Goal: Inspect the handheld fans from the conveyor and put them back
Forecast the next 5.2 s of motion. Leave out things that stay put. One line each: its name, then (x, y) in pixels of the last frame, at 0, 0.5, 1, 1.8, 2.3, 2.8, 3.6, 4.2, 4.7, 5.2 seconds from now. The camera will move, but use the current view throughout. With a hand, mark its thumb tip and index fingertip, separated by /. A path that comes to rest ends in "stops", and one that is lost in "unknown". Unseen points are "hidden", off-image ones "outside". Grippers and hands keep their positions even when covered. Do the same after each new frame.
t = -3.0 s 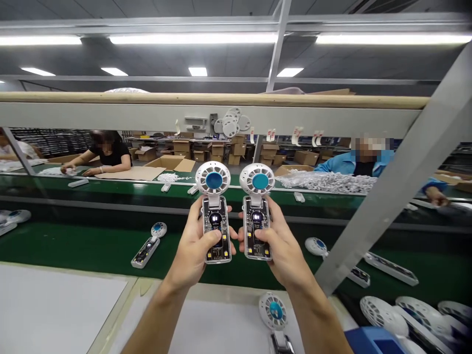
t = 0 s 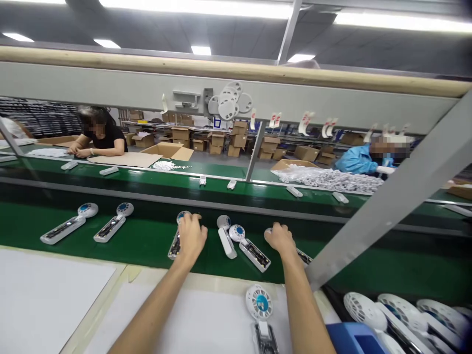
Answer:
white handheld fan: (179, 237) (69, 218) stops
white handheld fan: (250, 248) (246, 247) (234, 231) (181, 219) (179, 215) (179, 215) (180, 217) (182, 214) (184, 207) (177, 207)
white handheld fan: (291, 250) (279, 248) (262, 229) (242, 214) (241, 216) (245, 216) (248, 216) (257, 231) (268, 228) (276, 225)
left hand: (205, 229)/(203, 222) (251, 245)/(237, 236) (232, 223)/(231, 222) (215, 237)/(209, 197) (216, 238)/(211, 197) (214, 235)/(208, 196) (216, 233)/(210, 201) (221, 232)/(210, 201) (207, 211)/(194, 204) (187, 208)/(179, 213)
right hand: (265, 232)/(270, 227) (268, 246)/(274, 242) (254, 217)/(251, 222) (238, 224)/(247, 195) (237, 225)/(245, 194) (241, 230)/(248, 196) (244, 226)/(250, 196) (249, 219)/(246, 214) unknown

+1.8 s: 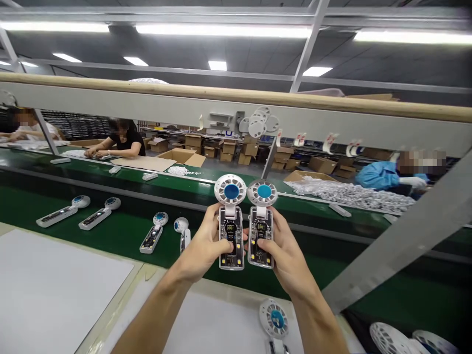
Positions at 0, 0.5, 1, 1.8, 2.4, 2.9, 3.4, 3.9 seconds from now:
white handheld fan: (231, 223) (229, 220) (226, 220) (228, 222) (231, 219) (225, 214) (234, 214) (234, 235)
white handheld fan: (261, 224) (261, 226) (264, 226) (267, 226) (278, 242) (287, 240) (294, 238) (260, 245)
left hand: (236, 244)/(230, 205) (237, 244)/(231, 205) (235, 241)/(228, 204) (237, 240)/(230, 209) (242, 239)/(231, 208) (227, 218)/(214, 210) (211, 213)/(202, 218) (233, 231)/(216, 220)
right hand: (257, 233)/(265, 205) (257, 234)/(264, 204) (260, 239)/(266, 207) (263, 236)/(268, 207) (270, 229)/(265, 224) unknown

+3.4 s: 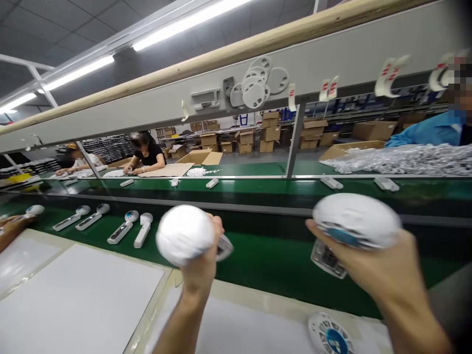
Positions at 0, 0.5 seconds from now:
white handheld fan: (195, 239) (243, 238)
white handheld fan: (345, 236) (296, 245)
left hand: (220, 217)/(212, 223) (259, 231)/(237, 220)
right hand: (303, 222)/(315, 215) (289, 233)/(292, 207)

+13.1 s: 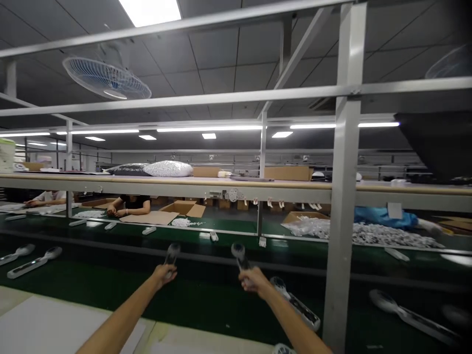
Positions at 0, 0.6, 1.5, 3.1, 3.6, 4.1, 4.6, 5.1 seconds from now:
white handheld fan: (170, 262) (243, 235) (228, 232) (236, 237) (230, 239) (228, 247) (226, 273) (209, 277)
white handheld fan: (242, 265) (267, 239) (241, 229) (249, 231) (256, 238) (262, 244) (256, 275) (242, 281)
white handheld fan: hidden hidden hidden hidden hidden hidden (189, 283) (176, 280)
white handheld fan: hidden hidden hidden hidden hidden hidden (287, 301) (270, 296)
left hand: (181, 252)/(181, 255) (227, 255)/(222, 246) (226, 260)/(215, 237) (235, 263)/(225, 243) (226, 256)/(215, 257) (223, 261)/(214, 261) (222, 286)/(216, 284) (184, 285)/(175, 279)
right hand: (238, 267)/(239, 270) (258, 261)/(259, 253) (254, 263)/(252, 249) (257, 259)/(255, 247) unknown

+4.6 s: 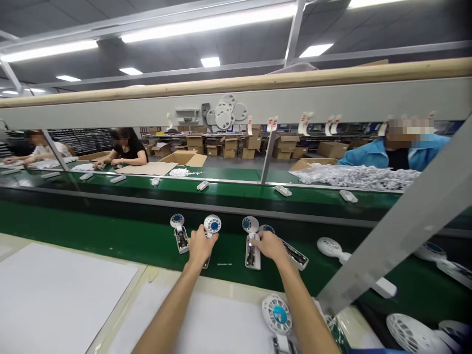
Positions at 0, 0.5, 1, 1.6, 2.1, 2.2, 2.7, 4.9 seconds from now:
white handheld fan: (209, 239) (182, 247) stops
white handheld fan: (252, 243) (231, 249) stops
white handheld fan: (179, 233) (167, 230) (165, 213) (217, 212) (214, 213) (214, 212) (214, 213) (202, 232)
white handheld fan: (285, 249) (267, 244) (263, 239) (276, 207) (258, 212) (258, 211) (262, 212) hidden
left hand: (215, 235)/(209, 233) (178, 233)/(168, 228) (176, 217)/(171, 214) (226, 224)/(213, 198) (224, 226)/(211, 197) (223, 227)/(210, 197) (227, 232)/(211, 195) (219, 226)/(214, 230)
right hand: (250, 238)/(255, 239) (267, 248)/(272, 248) (257, 234)/(261, 239) (268, 219)/(269, 197) (251, 227)/(255, 200) (252, 228)/(256, 199) (257, 232)/(261, 195) unknown

